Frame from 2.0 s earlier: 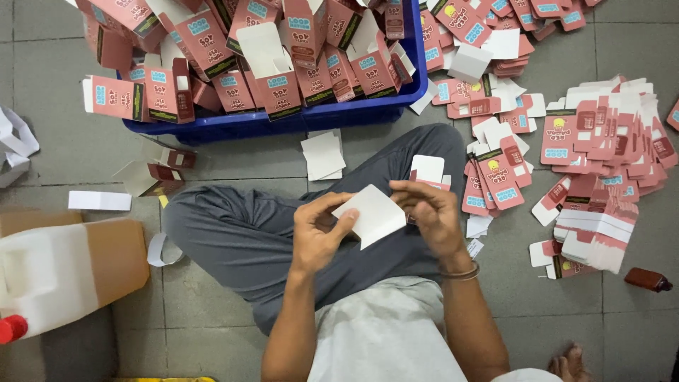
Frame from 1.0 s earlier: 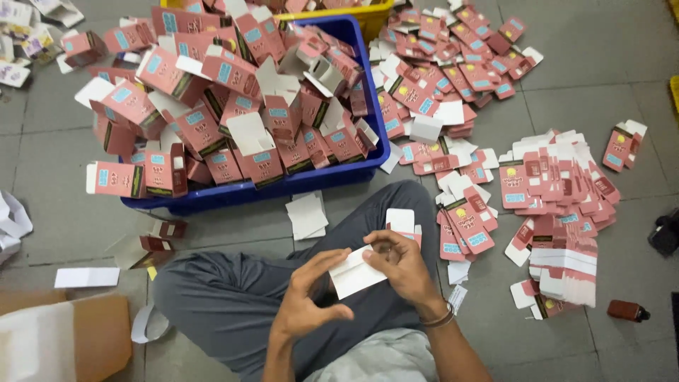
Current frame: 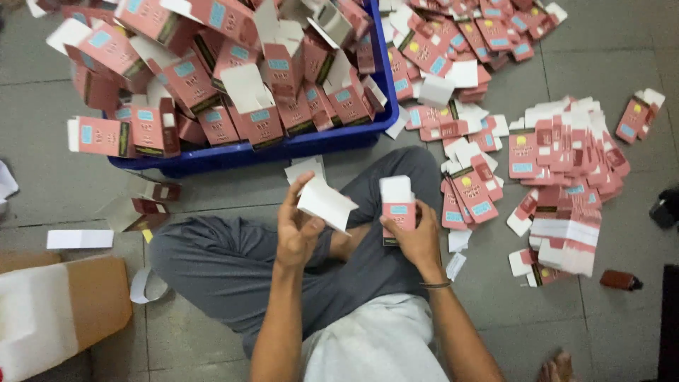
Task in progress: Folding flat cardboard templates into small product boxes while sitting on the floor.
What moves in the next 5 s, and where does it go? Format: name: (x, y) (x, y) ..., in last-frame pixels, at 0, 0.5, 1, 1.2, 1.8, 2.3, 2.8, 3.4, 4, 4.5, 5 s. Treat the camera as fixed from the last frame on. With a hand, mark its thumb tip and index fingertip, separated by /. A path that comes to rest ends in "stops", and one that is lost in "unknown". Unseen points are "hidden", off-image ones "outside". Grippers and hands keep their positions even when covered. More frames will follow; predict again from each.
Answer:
white cardboard insert: (326, 205) (354, 214) (346, 217) (363, 224) (370, 223) hidden hidden hidden hidden hidden hidden
pink product box: (398, 209) (361, 221) (351, 226) (351, 218) (362, 221) (332, 199) (356, 59) hidden hidden hidden hidden
pink product box: (474, 191) (474, 191) (474, 191) (474, 191) (474, 191) (474, 191) (474, 191) (465, 182) (455, 182) (370, 224) (367, 243)
left hand: (323, 223)/(312, 174) (363, 233)/(345, 184) (358, 233)/(333, 185) (369, 244)/(362, 213) (363, 266)/(330, 204) (338, 236)/(302, 190) (371, 61)/(358, 46) (378, 230)/(372, 213) (379, 226)/(370, 202) (365, 228)/(356, 199) (355, 232)/(353, 220)
right hand: (381, 221)/(415, 203) (343, 246)/(374, 216) (331, 247)/(361, 217) (336, 246)/(362, 212) (341, 250)/(378, 197) (404, 208)/(409, 190) (418, 208)/(408, 196) (450, 205)/(488, 169) (425, 204)/(474, 171) (360, 256)/(386, 192) (362, 256)/(370, 221)

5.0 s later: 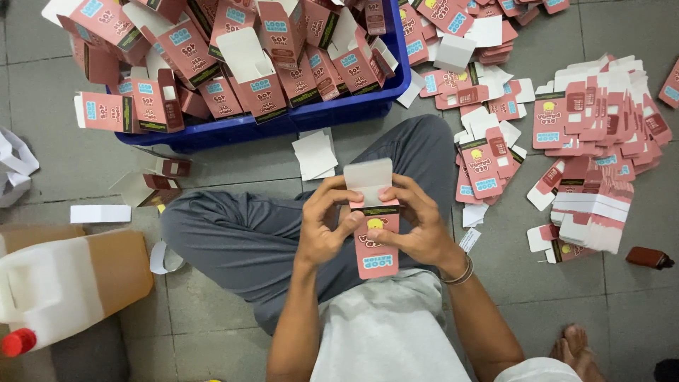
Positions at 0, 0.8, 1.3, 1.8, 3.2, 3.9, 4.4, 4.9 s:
pink product box: (375, 225) (365, 239) (362, 236) (369, 240) (398, 177) stops
white cardboard insert: hidden hidden (314, 155) (314, 155) (316, 157) (351, 177) (326, 177) (312, 181)
white cardboard insert: hidden hidden hidden hidden hidden (350, 177) (355, 162) (318, 150)
left hand: (362, 213)/(361, 199) (370, 213)/(363, 204) (365, 206)/(364, 202) (369, 218)/(370, 204) (324, 184)/(312, 150) (360, 209)/(335, 160) (339, 203)/(312, 161) (325, 210)/(291, 169)
right hand: (370, 236)/(380, 199) (365, 235)/(387, 201) (362, 236)/(378, 199) (365, 232)/(384, 205) (433, 179)/(456, 171) (361, 193)/(370, 179) (365, 174)/(371, 168) (344, 172)/(335, 165)

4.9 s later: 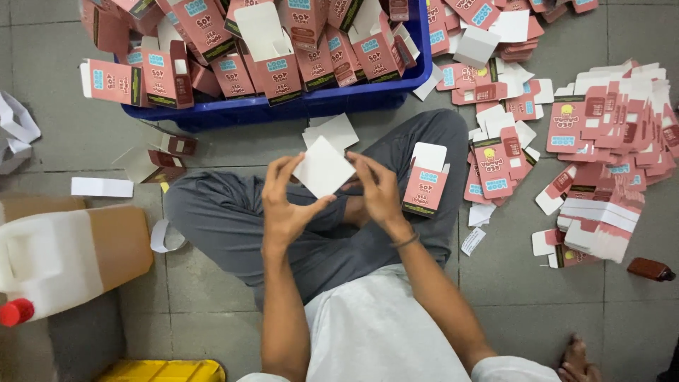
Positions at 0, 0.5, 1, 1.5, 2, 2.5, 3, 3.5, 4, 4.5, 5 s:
pink product box: (425, 181) (425, 181) (425, 181) (425, 181) (425, 181) (425, 181) (428, 185) (416, 184) (406, 190) (416, 190) (408, 194)
white cardboard insert: (324, 168) (364, 185) (362, 200) (373, 183) (368, 194) (369, 193) (340, 195) (370, 175) (380, 190) (393, 203) (396, 202)
left hand: (335, 198)/(304, 154) (348, 185)/(340, 154) (346, 185)/(346, 183) (350, 214)/(332, 159) (357, 224)/(351, 190) (360, 229)/(338, 156) (334, 220)/(330, 168) (369, 195)/(357, 136) (388, 207)/(374, 160) (410, 244)/(413, 181) (404, 251)/(396, 196)
right hand: (357, 160)/(347, 153) (380, 184)/(381, 173) (378, 190)/(377, 182) (393, 176)/(414, 152) (383, 236)/(387, 201) (390, 213)/(408, 177) (419, 185)/(460, 173) (383, 211)/(422, 183) (360, 219)/(401, 185) (367, 221)/(405, 181) (366, 221)/(403, 179)

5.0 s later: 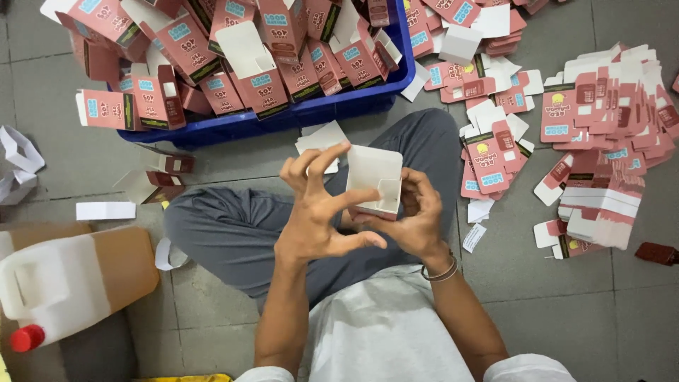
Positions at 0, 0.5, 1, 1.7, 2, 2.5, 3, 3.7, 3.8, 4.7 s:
pink product box: (373, 186) (370, 181) (348, 166) hidden hidden hidden hidden hidden hidden hidden
white cardboard insert: (380, 198) (372, 186) hidden hidden hidden hidden hidden hidden hidden hidden
pink product box: (489, 160) (489, 160) (489, 160) (489, 160) (502, 148) (498, 147) (410, 163) (384, 214) (383, 217) (359, 247)
left hand: (391, 247)/(380, 192) (363, 226)/(334, 159) (344, 195)/(316, 148) (400, 137)/(389, 120) (386, 194)/(378, 186) (392, 199)/(383, 189) (393, 179)/(377, 149) (371, 215)/(363, 186) (369, 214)/(362, 196) (349, 218)/(346, 200)
right hand: (356, 220)/(389, 176) (361, 222)/(400, 164) (384, 211)/(422, 145) (430, 175)/(443, 163) (472, 157)/(515, 143) (479, 164)/(532, 137) (388, 194)/(434, 150) (385, 222)/(392, 187) (387, 221)/(392, 191) (361, 236)/(365, 202)

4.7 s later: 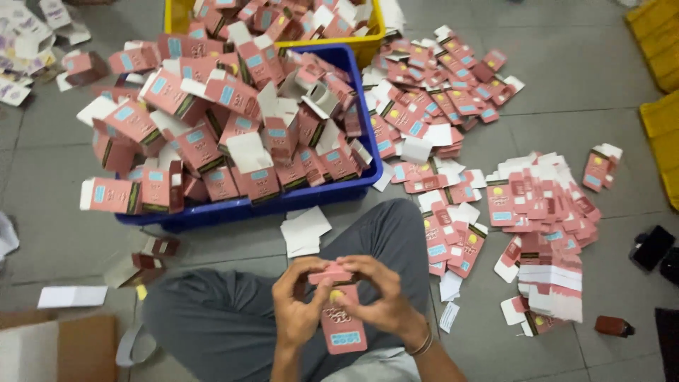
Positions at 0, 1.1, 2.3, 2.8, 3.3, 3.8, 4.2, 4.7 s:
pink product box: (339, 309) (336, 302) (371, 236) (383, 213) (423, 238) (434, 255) stops
white cardboard insert: (307, 227) (307, 227) (307, 227) (314, 228) (320, 224) (344, 254) (334, 236) (317, 204)
left hand: (329, 285)/(326, 269) (331, 274)/(330, 262) (356, 266)/(343, 232) (316, 243)/(312, 218) (334, 247)/(313, 208) (365, 294)/(342, 228) (340, 260)/(342, 240) (319, 201)/(322, 178)
right hand: (340, 301)/(342, 268) (337, 280)/(346, 258) (365, 258)/(377, 246) (371, 230)/(382, 215) (419, 245)/(436, 226) (477, 261)/(496, 255) (347, 232)/(351, 220) (334, 202)/(339, 180)

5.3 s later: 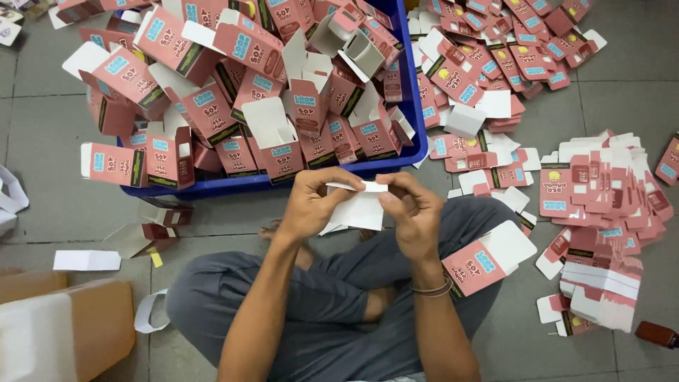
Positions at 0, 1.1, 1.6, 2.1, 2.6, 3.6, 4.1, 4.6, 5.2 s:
pink product box: (485, 261) (485, 261) (485, 261) (485, 261) (483, 266) (360, 220) (366, 224) (360, 225) (364, 211)
white cardboard insert: (356, 206) (376, 204) (372, 199) (365, 200) (347, 209) (351, 228) (343, 237) (337, 245) (354, 233)
left hand: (356, 190)/(361, 188) (371, 249)/(363, 171) (379, 221)/(366, 206) (367, 214)/(356, 164) (341, 240)/(329, 180) (363, 267)/(347, 201) (369, 264)/(343, 207) (363, 266)/(331, 203) (382, 262)/(375, 209)
right hand: (383, 193)/(381, 182) (404, 242)/(401, 200) (401, 205)/(395, 213) (386, 204)/(421, 198) (465, 279)/(511, 288) (351, 262)/(372, 213) (353, 262)/(384, 207) (347, 260)/(381, 203) (353, 258)/(384, 196)

